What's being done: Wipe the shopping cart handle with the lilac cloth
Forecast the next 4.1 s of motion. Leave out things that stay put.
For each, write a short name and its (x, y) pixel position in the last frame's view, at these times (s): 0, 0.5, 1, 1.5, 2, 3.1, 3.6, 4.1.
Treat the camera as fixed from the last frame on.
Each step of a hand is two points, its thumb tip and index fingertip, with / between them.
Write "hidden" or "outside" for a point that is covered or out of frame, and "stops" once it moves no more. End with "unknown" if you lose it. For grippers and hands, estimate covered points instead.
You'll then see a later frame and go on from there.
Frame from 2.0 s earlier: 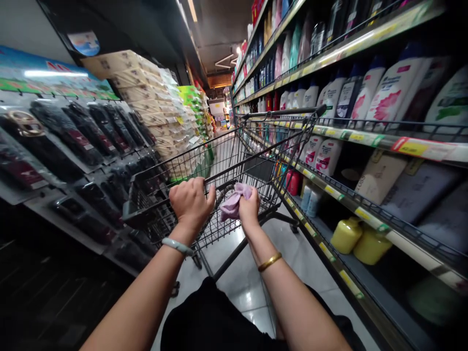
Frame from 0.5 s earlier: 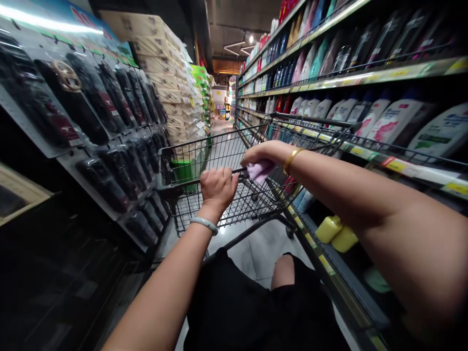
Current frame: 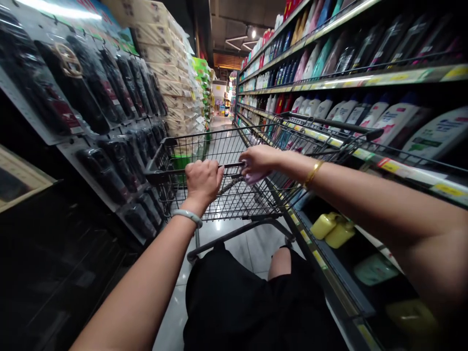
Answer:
lilac cloth: (252, 175) (257, 174) (270, 170) (261, 179) (266, 194) (329, 159) (363, 140) (330, 164)
black wire shopping cart: (238, 177) (239, 179) (243, 178) (245, 176) (246, 175) (250, 171) (251, 166) (253, 169)
left hand: (223, 167)/(216, 170) (229, 161)/(217, 173) (249, 164)/(228, 177) (249, 164)/(228, 177) (248, 163)/(226, 176) (288, 160)/(273, 159) (282, 156)/(264, 164) (271, 154)/(253, 162)
right hand: (245, 172)/(243, 165) (247, 168)/(249, 159) (271, 155)/(270, 154) (260, 189)/(254, 186) (269, 198)/(264, 197) (336, 162)/(337, 157) (370, 142)/(371, 133) (338, 166)/(336, 159)

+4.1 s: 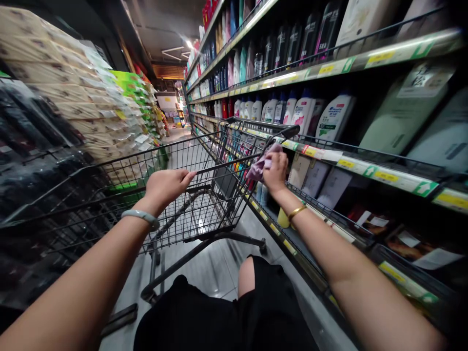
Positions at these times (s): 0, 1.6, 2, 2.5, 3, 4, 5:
lilac cloth: (262, 166) (180, 231) (237, 198) (242, 169) (237, 171) (263, 155) (256, 152)
black wire shopping cart: (183, 193) (185, 194) (179, 197) (177, 194) (171, 198) (166, 200) (149, 204)
left hand: (196, 173)/(185, 184) (203, 172)/(193, 181) (186, 176)/(175, 180) (176, 178)/(166, 191) (173, 178)/(164, 192) (144, 183)/(137, 203) (235, 174)/(228, 189)
right hand: (269, 166)/(265, 160) (188, 216)/(190, 219) (239, 195)/(246, 194) (242, 177)/(241, 165) (237, 161)/(230, 159) (262, 147)/(259, 147) (246, 149)/(243, 145)

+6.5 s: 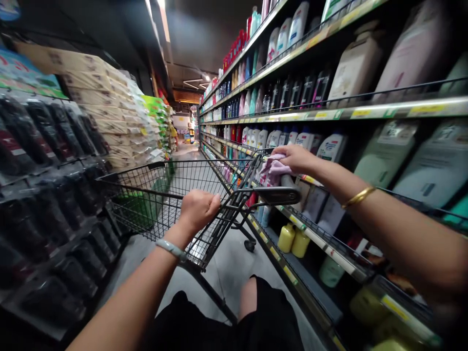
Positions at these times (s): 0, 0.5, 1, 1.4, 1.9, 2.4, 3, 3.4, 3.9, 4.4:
lilac cloth: (275, 170) (262, 176) (221, 186) (220, 189) (219, 179) (199, 189) (200, 187) (229, 177) (225, 181) (249, 176)
black wire shopping cart: (194, 205) (190, 197) (199, 199) (211, 199) (207, 203) (200, 208) (202, 201) (201, 201) (200, 200) (194, 200)
left hand: (219, 195)/(210, 212) (218, 185)/(228, 179) (188, 166)/(205, 181) (204, 180)/(206, 173) (187, 182)/(180, 196) (149, 187)/(155, 196) (171, 177)/(162, 196) (182, 172)/(172, 193) (171, 172)/(157, 193) (151, 173)/(136, 195)
right hand: (275, 166)/(272, 164) (267, 169)/(265, 172) (224, 178)/(223, 170) (217, 181)/(214, 173) (203, 175)/(207, 176) (177, 177)/(184, 178) (185, 168)/(194, 171) (223, 161)/(231, 166) (213, 158)/(223, 166) (235, 159)/(242, 166)

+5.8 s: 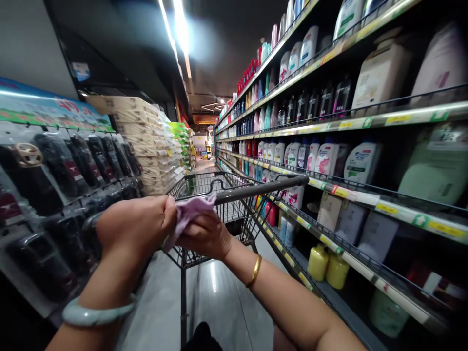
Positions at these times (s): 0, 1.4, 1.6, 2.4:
lilac cloth: (190, 214) (255, 204) (297, 192) (254, 197)
black wire shopping cart: (214, 210) (206, 221) (208, 221) (220, 216)
left hand: (169, 200)/(158, 219) (139, 201)/(124, 220) (158, 193)/(159, 190) (224, 185)/(206, 198)
right hand: (182, 242)/(170, 248) (262, 204)/(255, 197) (297, 194)/(295, 184) (259, 196)/(257, 188)

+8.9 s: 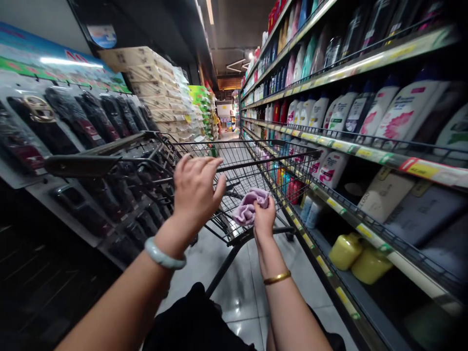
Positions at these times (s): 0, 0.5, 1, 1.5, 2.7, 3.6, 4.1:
lilac cloth: (250, 206) (238, 206) (238, 206) (247, 204) (280, 204) (227, 224) (253, 210)
black wire shopping cart: (223, 187) (229, 187) (224, 188) (224, 187) (223, 193) (220, 190) (214, 193)
left hand: (222, 175)/(223, 161) (220, 182)/(220, 165) (210, 192)/(206, 174) (223, 195)/(221, 186) (215, 192)/(217, 183) (214, 189)/(214, 184) (212, 192)/(214, 186)
right hand: (256, 201)/(259, 194) (249, 204)/(243, 192) (253, 198)/(250, 190) (239, 208)/(254, 197) (281, 209)/(285, 198) (237, 223)/(240, 208) (263, 213)/(268, 198)

